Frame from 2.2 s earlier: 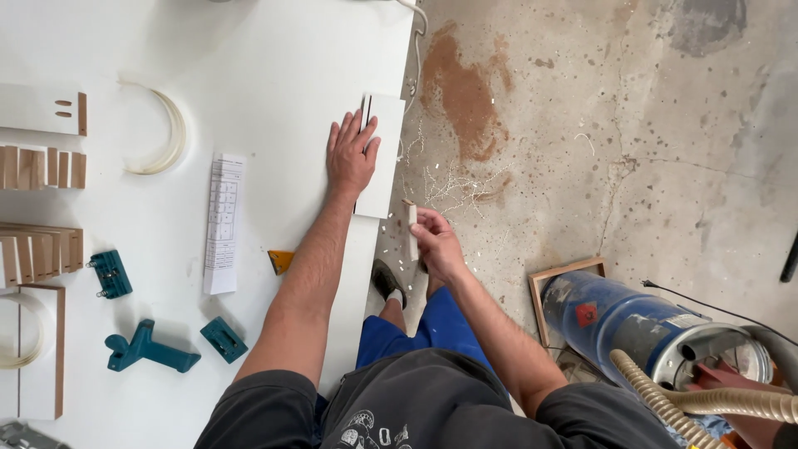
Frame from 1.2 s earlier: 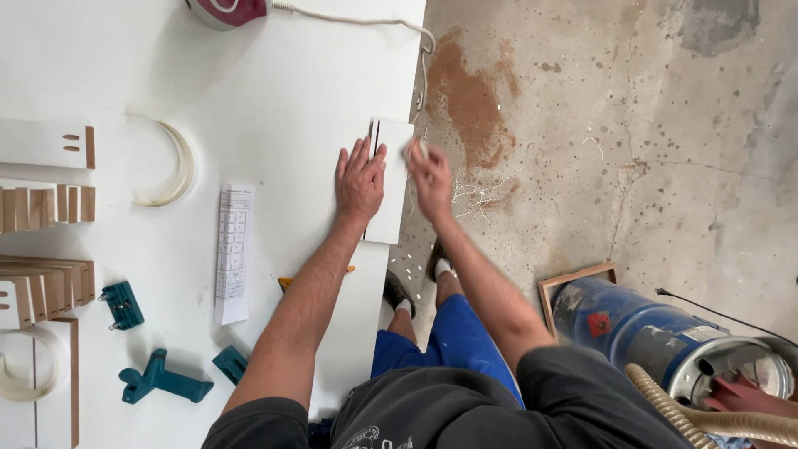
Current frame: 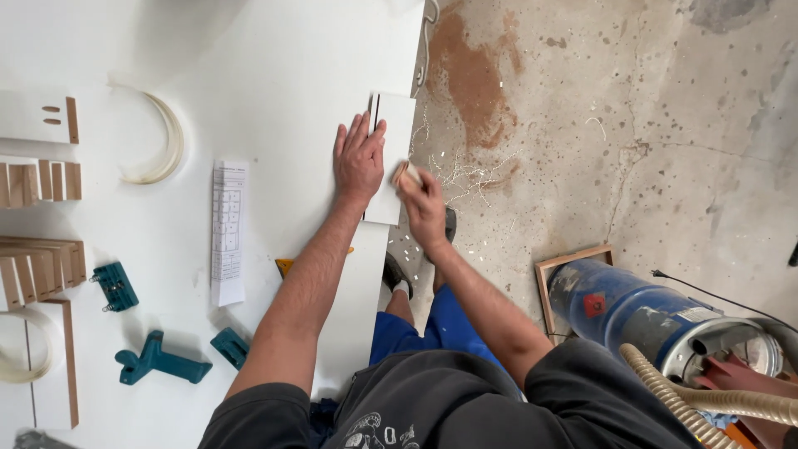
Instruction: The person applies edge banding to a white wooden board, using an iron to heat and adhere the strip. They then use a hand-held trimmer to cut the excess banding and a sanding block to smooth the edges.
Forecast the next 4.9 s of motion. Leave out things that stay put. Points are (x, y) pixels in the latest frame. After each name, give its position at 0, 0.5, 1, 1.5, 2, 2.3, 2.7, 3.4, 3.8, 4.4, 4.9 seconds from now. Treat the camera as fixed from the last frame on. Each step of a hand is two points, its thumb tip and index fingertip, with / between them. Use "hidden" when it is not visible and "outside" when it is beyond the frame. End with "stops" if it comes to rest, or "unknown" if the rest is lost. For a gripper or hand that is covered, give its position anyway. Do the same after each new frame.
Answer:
white board with groove and pocket holes: (389, 158) (388, 159) (387, 156) (387, 155) (385, 156) (388, 161) (390, 162) (463, 177) (455, 191) (401, 178) (392, 158)
wooden sanding block: (407, 178) (399, 216) (407, 155) (400, 167) (407, 122) (374, 302) (374, 285) stops
left hand: (383, 138)/(385, 122) (380, 137)/(383, 121) (374, 135)/(380, 119) (373, 134)/(379, 120) (369, 136)/(379, 121) (371, 137)/(380, 121) (376, 144)/(382, 124) (471, 173)/(450, 151) (453, 176)/(436, 142) (396, 153)/(381, 127) (394, 140)/(385, 115)
right hand: (401, 192)/(401, 179) (397, 229)/(392, 220) (404, 165)/(398, 154) (398, 181)/(392, 170) (403, 131)/(394, 121) (374, 305)/(364, 301) (397, 205)/(415, 189) (479, 147)/(474, 130) (473, 218)/(496, 199) (403, 181)/(410, 176) (371, 279)/(374, 252)

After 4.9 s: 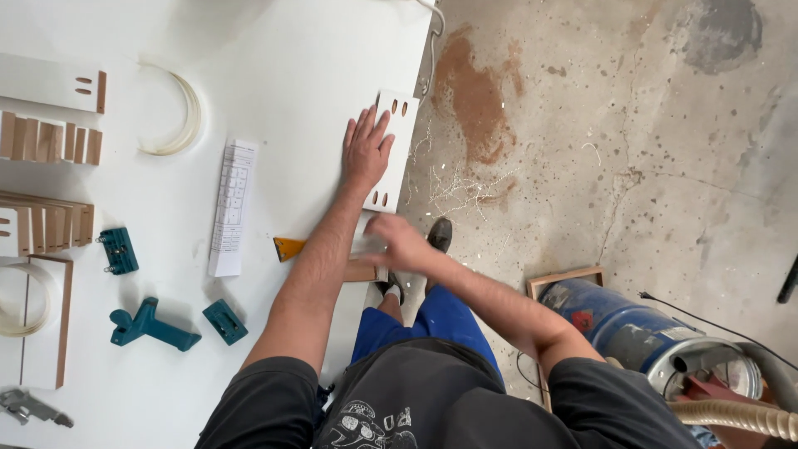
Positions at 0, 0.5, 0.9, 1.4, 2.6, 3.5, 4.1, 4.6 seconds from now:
wooden sanding block: (363, 268) (383, 252) (411, 226) (413, 156) (422, 87) (398, 195) (423, 86) (347, 278)
right hand: (360, 260)/(365, 235) (372, 245)/(379, 235) (408, 216)/(415, 206) (402, 162)/(407, 153) (411, 95)/(416, 83) (394, 205)/(391, 200) (412, 98)/(412, 86) (310, 298)/(306, 298)

